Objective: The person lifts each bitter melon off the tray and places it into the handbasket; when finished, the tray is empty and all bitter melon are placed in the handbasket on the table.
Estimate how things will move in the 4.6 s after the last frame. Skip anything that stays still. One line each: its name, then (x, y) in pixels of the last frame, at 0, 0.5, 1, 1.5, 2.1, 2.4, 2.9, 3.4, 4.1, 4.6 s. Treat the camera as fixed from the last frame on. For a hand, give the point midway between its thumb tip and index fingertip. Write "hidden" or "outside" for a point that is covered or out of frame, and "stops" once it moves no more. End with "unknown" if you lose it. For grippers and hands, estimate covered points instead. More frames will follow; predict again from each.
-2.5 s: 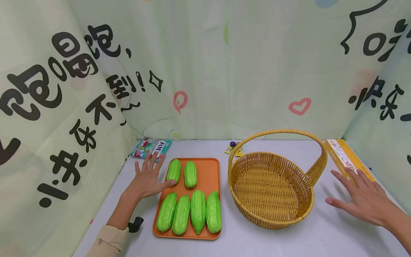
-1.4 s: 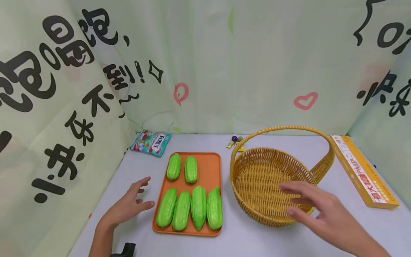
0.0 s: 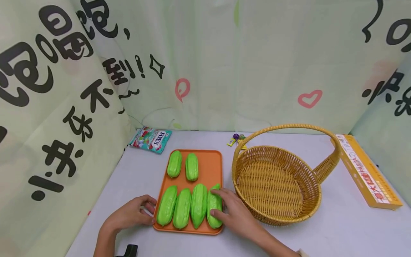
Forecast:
green bitter melon: (215, 208) (212, 208) (211, 208) (211, 209) (211, 208) (223, 210) (261, 178) (252, 177) stops
right hand: (216, 198) (214, 199) (212, 199) (212, 199) (213, 199) (226, 198) (263, 169) (254, 167) (253, 168) (259, 166)

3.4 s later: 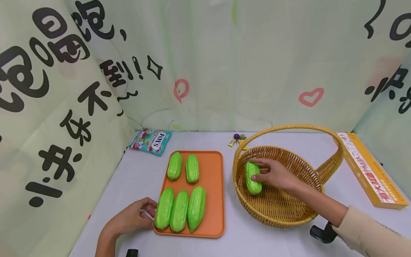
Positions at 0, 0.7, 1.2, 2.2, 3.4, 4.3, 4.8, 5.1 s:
green bitter melon: (196, 208) (196, 208) (196, 208) (195, 209) (223, 205) (270, 178) stops
right hand: (255, 168) (254, 169) (261, 167) (203, 194) (231, 190) (275, 166) (271, 168) (271, 169)

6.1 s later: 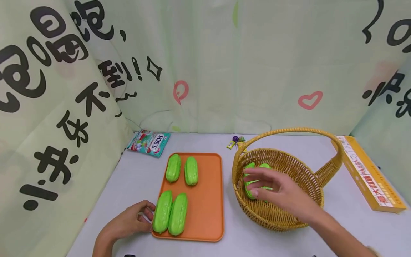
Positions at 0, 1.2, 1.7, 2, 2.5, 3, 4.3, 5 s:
green bitter melon: (178, 214) (178, 215) (181, 217) (202, 214) (270, 194) (287, 183) stops
right hand: (252, 180) (184, 202) (187, 203) (209, 201) (274, 183) (290, 173) (286, 174) (206, 195)

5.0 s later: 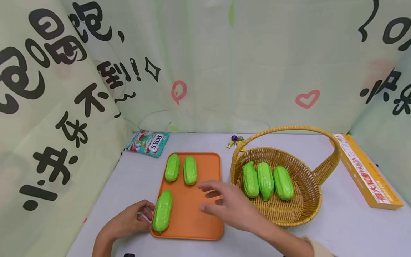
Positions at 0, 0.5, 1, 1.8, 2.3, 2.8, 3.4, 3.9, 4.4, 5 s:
green bitter melon: (162, 211) (162, 211) (162, 212) (242, 199) (259, 175) (260, 175) (257, 172) stops
right hand: (205, 194) (171, 196) (168, 199) (247, 185) (265, 164) (265, 164) (244, 175) (194, 165) stops

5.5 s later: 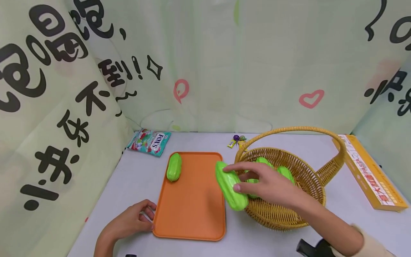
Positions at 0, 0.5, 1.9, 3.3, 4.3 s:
green bitter melon: (231, 186) (281, 187) (281, 175) (283, 180) (283, 180)
green bitter melon: (174, 167) (174, 167) (174, 167) (174, 167) (199, 196)
right hand: (233, 178) (285, 173) (286, 167) (180, 156) (201, 183)

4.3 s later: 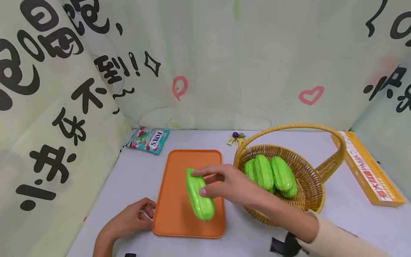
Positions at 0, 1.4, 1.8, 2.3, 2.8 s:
green bitter melon: (200, 195) (276, 169) stops
right hand: (201, 181) (280, 157) (279, 157) (286, 158) unknown

